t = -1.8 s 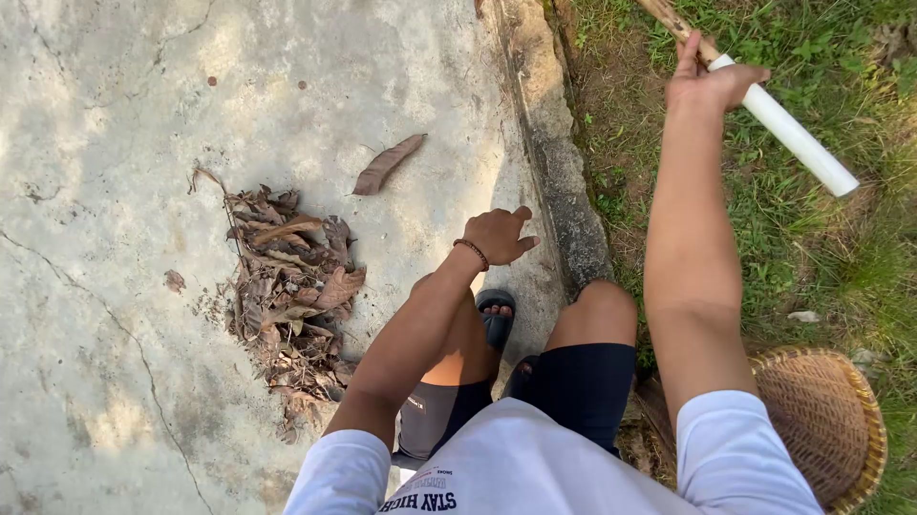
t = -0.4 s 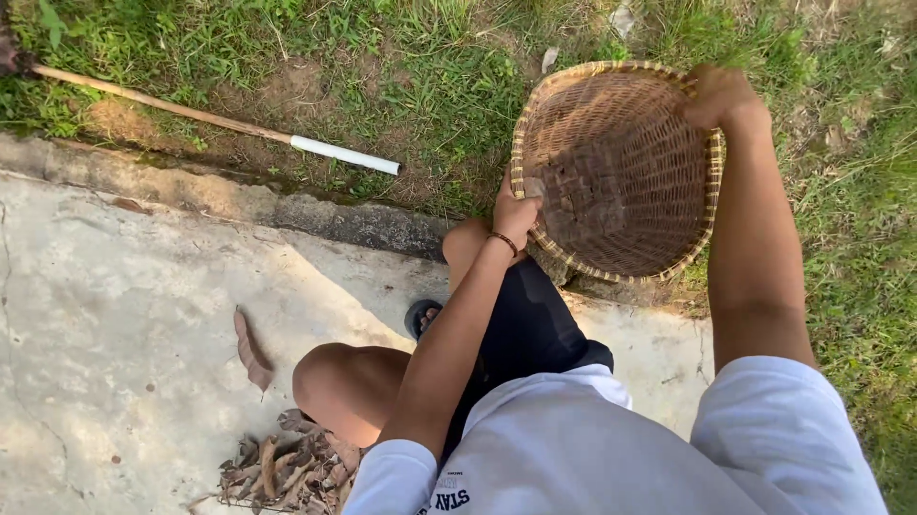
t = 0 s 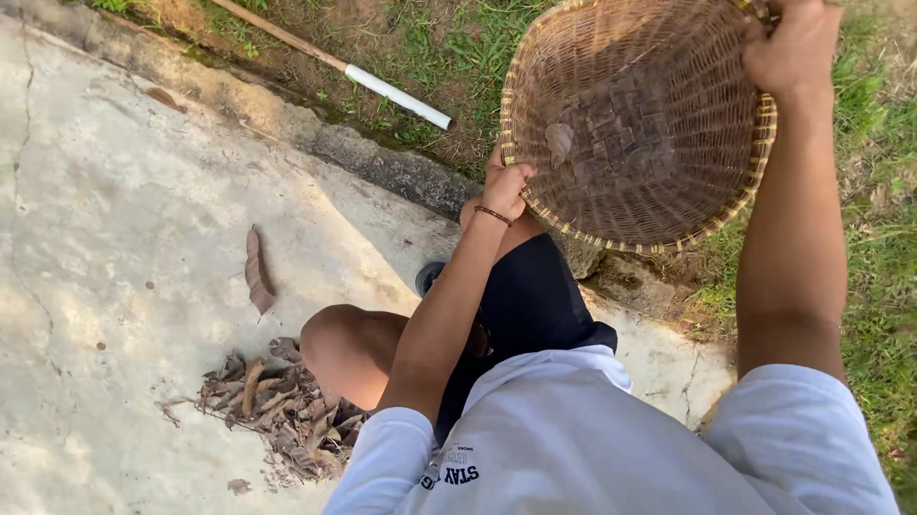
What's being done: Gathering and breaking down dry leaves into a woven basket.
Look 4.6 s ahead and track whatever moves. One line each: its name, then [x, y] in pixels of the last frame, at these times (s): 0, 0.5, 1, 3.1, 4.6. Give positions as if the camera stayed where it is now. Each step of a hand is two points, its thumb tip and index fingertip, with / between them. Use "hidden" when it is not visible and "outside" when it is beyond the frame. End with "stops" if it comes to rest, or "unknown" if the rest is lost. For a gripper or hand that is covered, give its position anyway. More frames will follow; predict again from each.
woven basket: [635, 122] [343, 17] outside outside [565, 487]
left hand: [531, 169]/[510, 129] [372, 85]/[339, 67] [311, 46]/[282, 50] [530, 402]/[564, 403] [389, 375]/[392, 382]
right hand: [761, 27]/[761, 10] outside [464, 24]/outside [293, 225]/[281, 226] [420, 340]/[403, 344]

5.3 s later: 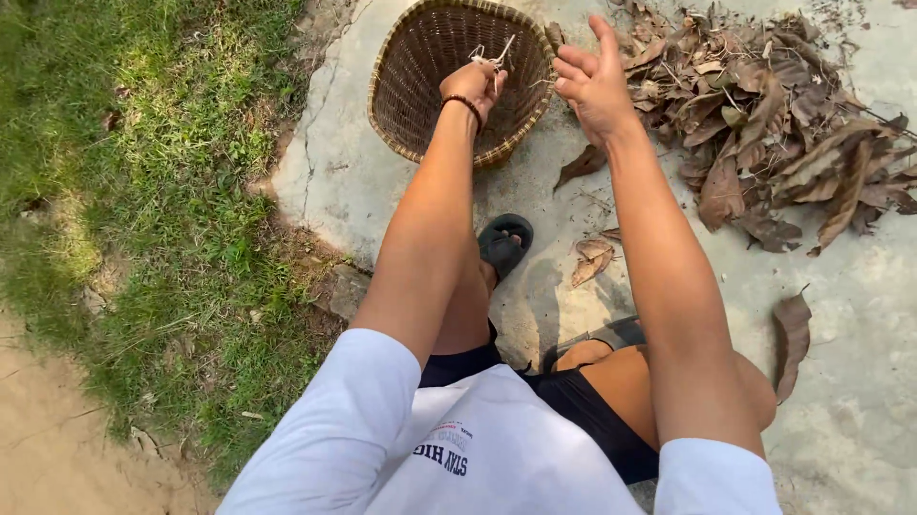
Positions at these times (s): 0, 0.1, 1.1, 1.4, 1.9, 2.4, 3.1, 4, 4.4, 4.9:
small whitish twig scrap: [490, 59] [448, 64] [482, 101] stops
bunch of long brown dry leaves: hidden hidden [620, 182] [684, 138] [747, 115] [726, 123] [696, 144] [743, 153] [722, 174] [698, 70]
left hand: [494, 70]/[494, 65] [457, 67]/[461, 69] [583, 121]/[574, 116] [598, 111]/[596, 95] [674, 98]/[655, 20] [693, 80]/[694, 70] [706, 119]/[719, 88] [783, 72]/[758, 81] [753, 86]/[724, 101] [635, 12]/[618, 35]
right hand: [558, 89]/[594, 21] [570, 86]/[609, 22] [602, 194]/[615, 187] [712, 159]/[698, 147] [798, 172]/[786, 172] [784, 192]/[774, 194] [746, 110]/[749, 103] [762, 93]/[768, 86] [732, 128]/[751, 121] [764, 133]/[777, 123]

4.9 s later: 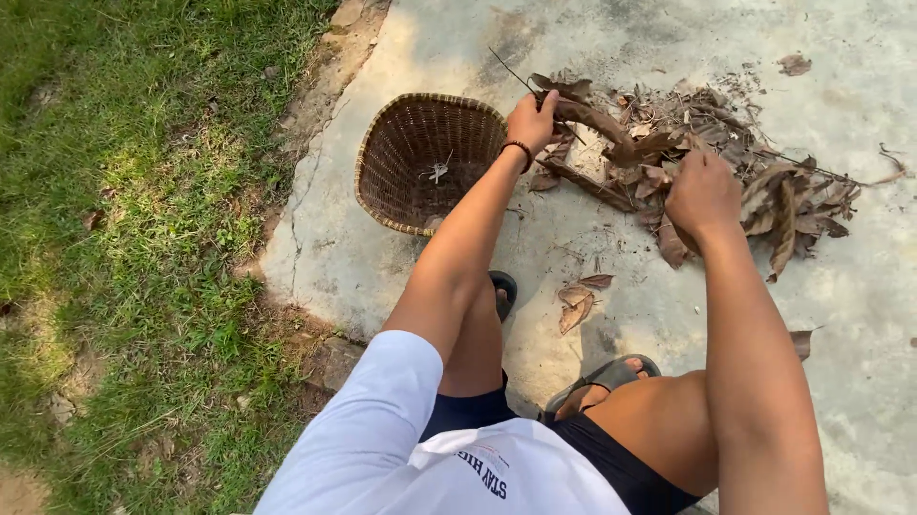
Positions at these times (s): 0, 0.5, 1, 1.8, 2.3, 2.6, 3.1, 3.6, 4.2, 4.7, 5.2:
bunch of long brown dry leaves: [616, 132] [696, 152] [564, 153] [549, 97] [644, 163] [630, 173] [611, 171] [609, 162] [651, 179] [662, 176] [653, 168]
left hand: [558, 93]/[550, 111] [543, 77]/[538, 81] unknown
right hand: [679, 176]/[687, 167] [740, 130]/[741, 135] [603, 142]/[605, 145] [550, 219]/[552, 199] [667, 161]/[683, 127] [646, 166]/[659, 162] [631, 179]/[632, 186] [653, 168]/[671, 169] [650, 181]/[662, 162] [656, 180]/[671, 171] [653, 180]/[668, 167]

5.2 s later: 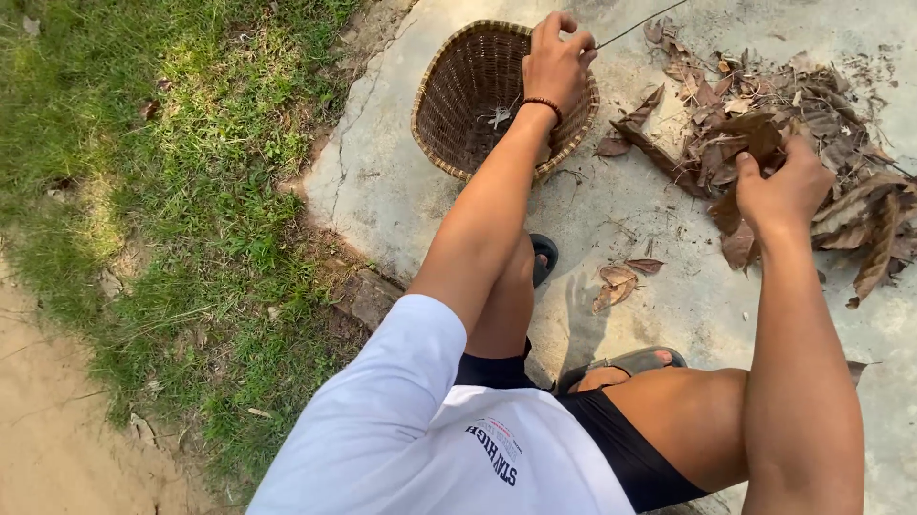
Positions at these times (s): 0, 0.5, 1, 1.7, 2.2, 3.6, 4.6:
bunch of long brown dry leaves: [748, 146] [715, 144] [740, 113] [725, 123] [735, 114] [705, 127] [702, 90]
left hand: [592, 54]/[589, 51] [599, 126]/[605, 66] [700, 116]/[688, 105] [703, 120]/[733, 95] [712, 127]/[734, 86] [704, 115]/[699, 126] [565, 16]/[556, 15]
right hand: [744, 161]/[766, 147] [733, 135]/[747, 124] [760, 114]/[787, 98] [715, 147]/[729, 126] [724, 134]/[736, 108] [719, 120]/[724, 138] [738, 66]/[742, 67]

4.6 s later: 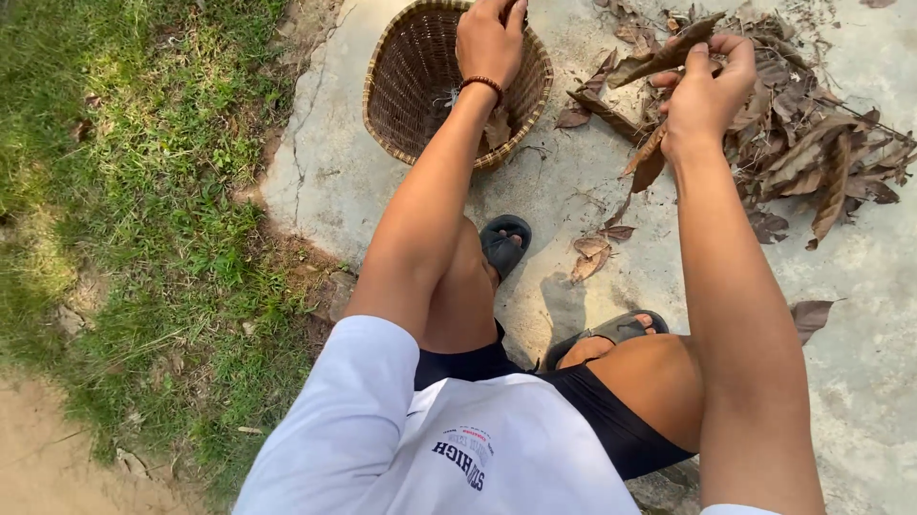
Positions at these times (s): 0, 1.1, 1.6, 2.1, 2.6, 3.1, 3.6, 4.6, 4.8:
large reddish-brown dry leaf: [810, 319] [810, 319] [810, 319] [810, 319] [810, 319] [810, 319] [810, 319] [810, 319] [811, 373]
bunch of long brown dry leaves: [665, 69] [749, 103] [706, 102] [705, 106] [707, 121] [712, 120] [578, 103] hidden hidden
left hand: outside [707, 90]/[688, 107] [670, 140]/[669, 128] [679, 131]/[678, 119] [706, 112]/[697, 105] [640, 37]/[636, 39] [456, 75]/[446, 72] [554, 151]/[541, 120] [550, 153]/[537, 124]
right hand: [698, 41]/[703, 42] [895, 44]/[889, 37] [691, 143]/[690, 135] [693, 128]/[693, 129] [727, 101]/[717, 128] [751, 99]/[742, 110] [589, 106]/[594, 106] [758, 364]/[770, 355] [713, 376]/[723, 370]

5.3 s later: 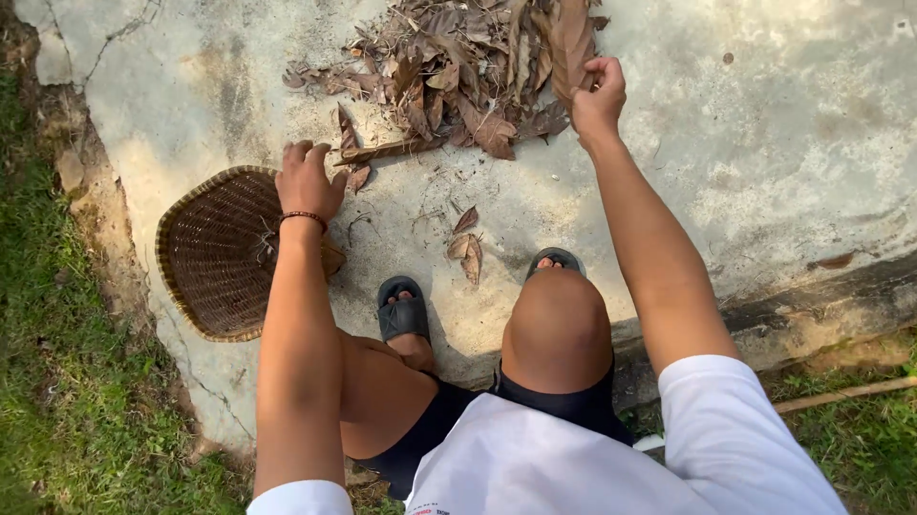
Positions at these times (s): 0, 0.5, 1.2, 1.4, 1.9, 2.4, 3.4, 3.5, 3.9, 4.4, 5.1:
large reddish-brown dry leaf: [569, 46] [353, 158] [318, 156] [321, 164] [317, 155] [315, 143] [317, 135] [326, 131] [339, 133] [313, 157] [325, 147]
left hand: [344, 175]/[326, 148] [358, 156]/[340, 108] [337, 138]/[327, 140] [336, 142]/[337, 138] [327, 129]/[327, 123] [304, 113]/[300, 105] [286, 108]/[298, 112] [298, 104]/[311, 108] [350, 102]/[341, 83] [319, 94]/[322, 128] [363, 132]/[337, 106]
right hand: [582, 91]/[593, 70] [390, 129]/[359, 121] [341, 127]/[338, 122] [345, 132]/[340, 123] [337, 109]/[337, 115] [336, 100]/[340, 116] [346, 103]/[334, 63] [356, 98]/[346, 60] [366, 100]/[349, 66] [339, 123]/[323, 103] [340, 137]/[307, 105]

